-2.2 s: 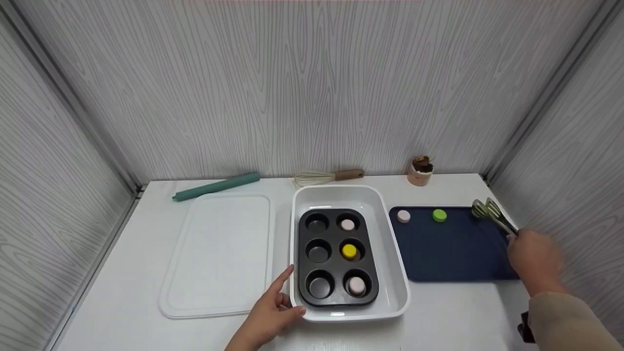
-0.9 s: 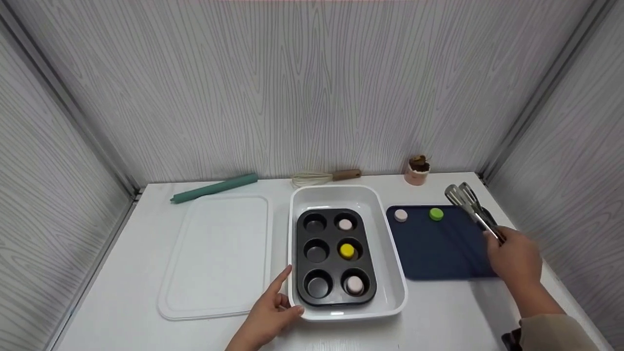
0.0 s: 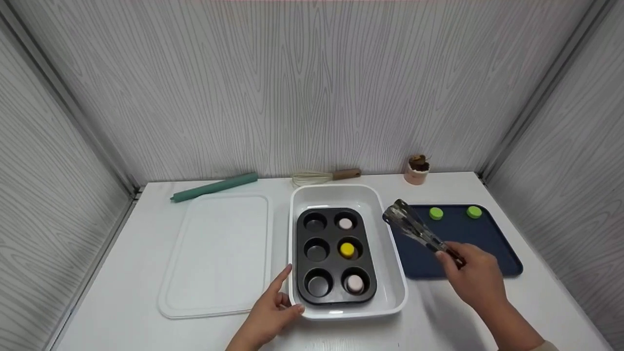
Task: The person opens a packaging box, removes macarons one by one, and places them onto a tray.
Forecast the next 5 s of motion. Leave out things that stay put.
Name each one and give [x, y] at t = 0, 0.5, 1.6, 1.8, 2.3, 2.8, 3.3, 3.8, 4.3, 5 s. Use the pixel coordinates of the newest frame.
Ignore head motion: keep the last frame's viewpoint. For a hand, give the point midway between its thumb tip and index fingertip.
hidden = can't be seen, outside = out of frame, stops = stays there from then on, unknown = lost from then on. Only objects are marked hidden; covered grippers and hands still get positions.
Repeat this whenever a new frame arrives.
metal tongs: [421, 232] [404, 253] [382, 282] [381, 284] [379, 287] [376, 287] [376, 287] [377, 286] [388, 267] [434, 244]
pink macaron: [355, 283] [355, 283] [355, 283] [355, 283] [355, 283] [355, 281] [354, 280] [353, 280] [362, 257] [410, 229]
right hand: [435, 245] [419, 262] [401, 290] [401, 293] [399, 297] [396, 298] [396, 299] [395, 296] [405, 280] [453, 261]

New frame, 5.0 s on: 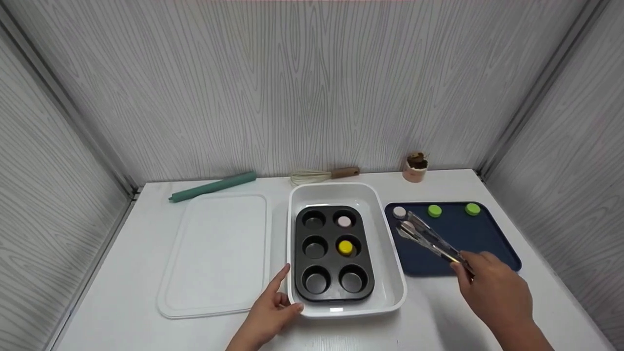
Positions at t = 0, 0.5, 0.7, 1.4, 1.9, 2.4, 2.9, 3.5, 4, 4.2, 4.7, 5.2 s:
metal tongs: [432, 241] [442, 251] [440, 256] [437, 266] [437, 264] [436, 261] [429, 249] [384, 247] [372, 251] stops
pink macaron: [408, 226] [420, 237] [418, 243] [413, 256] stops
right hand: [451, 258] [461, 267] [458, 274] [452, 283] [454, 281] [453, 277] [443, 263] [401, 259] [384, 260] [384, 261] stops

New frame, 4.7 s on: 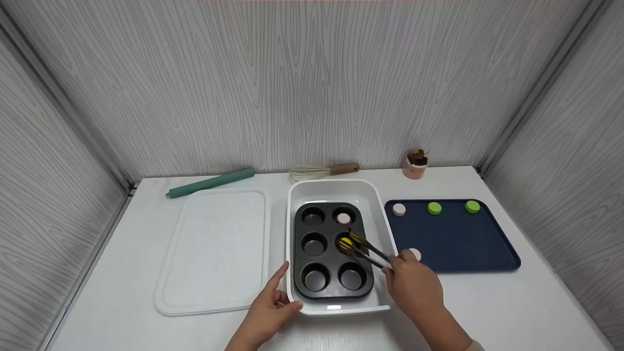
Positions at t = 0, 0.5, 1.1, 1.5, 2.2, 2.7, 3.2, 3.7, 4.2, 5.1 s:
metal tongs: [369, 253] [367, 250] [364, 249] [364, 249] [369, 248] [376, 240] [410, 240] [459, 245] [477, 266] [486, 266]
yellow macaron: [345, 244] [345, 243] [346, 242] [345, 241] [347, 236] [354, 228] [385, 224] [437, 225] [454, 247] [452, 256]
right hand: [383, 263] [382, 263] [379, 261] [378, 262] [383, 259] [394, 254] [429, 256] [477, 265] [492, 283] [499, 284]

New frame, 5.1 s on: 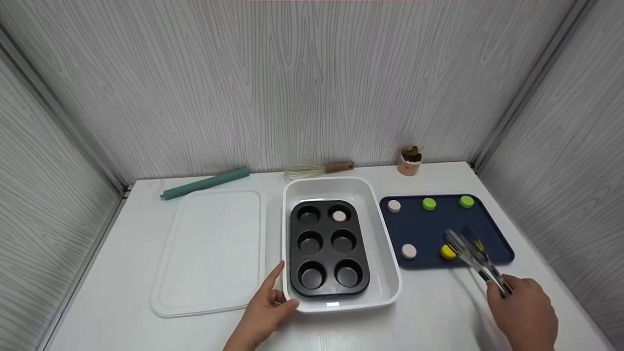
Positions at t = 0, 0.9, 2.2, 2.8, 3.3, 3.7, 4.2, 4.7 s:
metal tongs: [480, 260] [443, 229] [363, 216] [356, 216] [354, 216] [354, 215] [357, 211] [367, 205]
pink macaron: [338, 215] [338, 215] [338, 215] [338, 215] [338, 214] [338, 214] [339, 209] [350, 202]
right hand: [493, 277] [458, 246] [379, 225] [371, 225] [369, 223] [370, 223] [371, 219] [384, 215]

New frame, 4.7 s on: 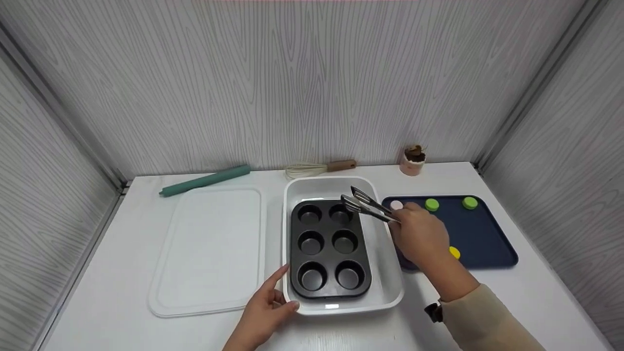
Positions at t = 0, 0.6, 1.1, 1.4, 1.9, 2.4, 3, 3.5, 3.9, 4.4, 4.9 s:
metal tongs: [370, 206] [405, 205] [458, 206] [482, 215] [505, 232] [515, 253] [516, 263] [545, 267] [540, 272] [532, 268] [527, 262]
pink macaron: [352, 203] [386, 198] [439, 195] [461, 202] [487, 221] [496, 242] [494, 248] stops
right hand: [387, 216] [423, 218] [475, 224] [498, 234] [523, 253] [531, 270] [532, 276] [561, 286] [555, 290] [546, 286] [536, 278]

